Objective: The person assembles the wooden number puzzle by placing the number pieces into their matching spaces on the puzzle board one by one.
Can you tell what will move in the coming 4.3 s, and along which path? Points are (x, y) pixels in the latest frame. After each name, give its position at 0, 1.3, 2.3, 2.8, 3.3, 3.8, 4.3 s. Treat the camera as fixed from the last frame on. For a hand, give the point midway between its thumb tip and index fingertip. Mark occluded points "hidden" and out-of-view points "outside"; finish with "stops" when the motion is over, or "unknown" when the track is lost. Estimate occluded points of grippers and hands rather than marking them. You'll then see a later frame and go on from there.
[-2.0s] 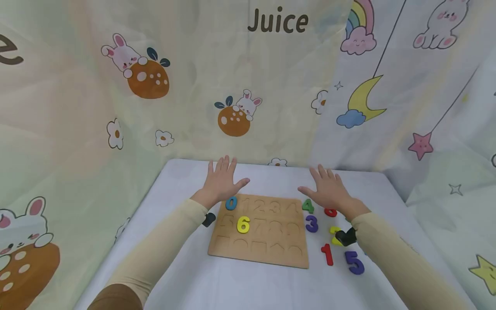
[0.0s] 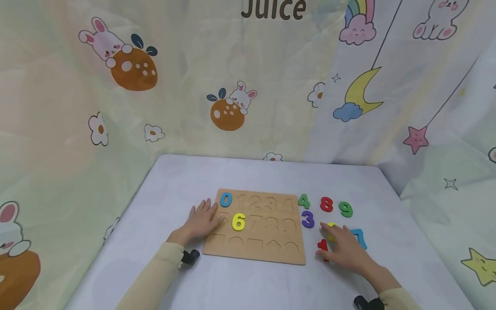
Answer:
red wooden number 1: (323, 247) (325, 250) (306, 240) (292, 235) (280, 232) (273, 227) (269, 223)
right hand: (319, 241) (324, 255) (306, 243) (291, 239) (280, 234) (272, 230) (268, 229)

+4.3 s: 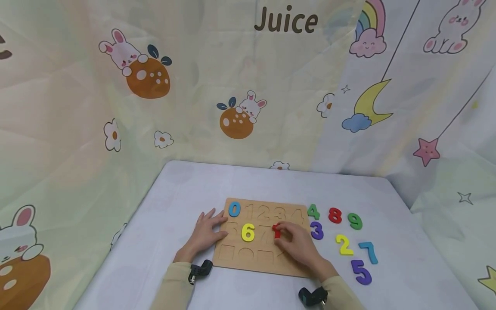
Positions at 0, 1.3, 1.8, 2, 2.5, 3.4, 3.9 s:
red wooden number 1: (277, 232) (262, 224) (259, 220) (257, 218) (255, 215) (251, 211) (250, 210)
right hand: (275, 237) (261, 227) (257, 223) (256, 222) (254, 219) (251, 214) (250, 214)

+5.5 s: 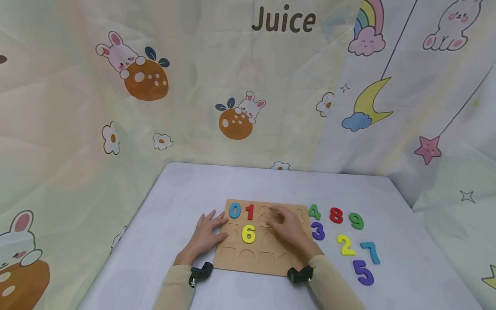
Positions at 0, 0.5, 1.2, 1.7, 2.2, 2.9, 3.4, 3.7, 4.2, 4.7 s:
purple wooden number 3: (318, 231) (318, 231) (318, 231) (318, 228) (318, 230) (318, 229) (309, 228) (303, 227) (297, 226) (289, 226)
right hand: (269, 215) (287, 215) (307, 218) (317, 222) (320, 232) (320, 231) (311, 229) (304, 230) (297, 230) (289, 230)

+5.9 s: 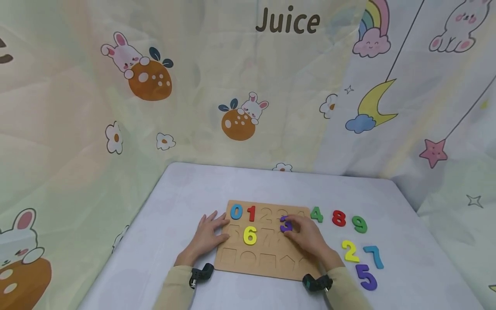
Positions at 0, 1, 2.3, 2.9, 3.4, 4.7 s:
right hand: (286, 227) (285, 222) (285, 222) (290, 223) (295, 221) (320, 221)

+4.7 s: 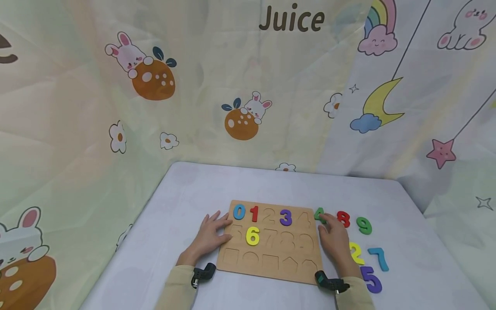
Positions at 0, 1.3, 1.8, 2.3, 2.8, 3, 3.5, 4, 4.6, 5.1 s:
green wooden number 4: (319, 214) (322, 224) (322, 225) (323, 227) (324, 225) (322, 223) (310, 224) (306, 224) stops
right hand: (323, 221) (324, 222) (324, 225) (326, 228) (326, 225) (325, 224) (313, 226) (308, 231) stops

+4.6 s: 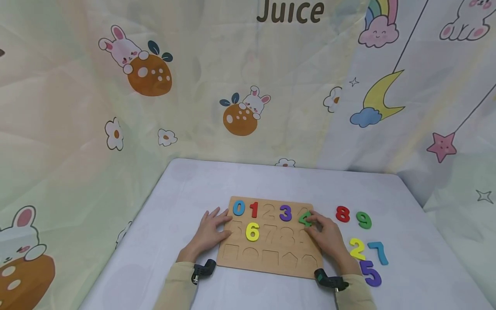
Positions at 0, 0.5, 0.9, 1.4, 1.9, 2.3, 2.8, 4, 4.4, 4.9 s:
red wooden number 8: (343, 214) (343, 214) (343, 214) (343, 214) (343, 214) (343, 214) (343, 214) (342, 213) (339, 215) (333, 218)
right hand: (308, 226) (309, 224) (309, 223) (308, 221) (307, 220) (307, 220) (317, 213) (344, 218) (342, 221) (333, 223)

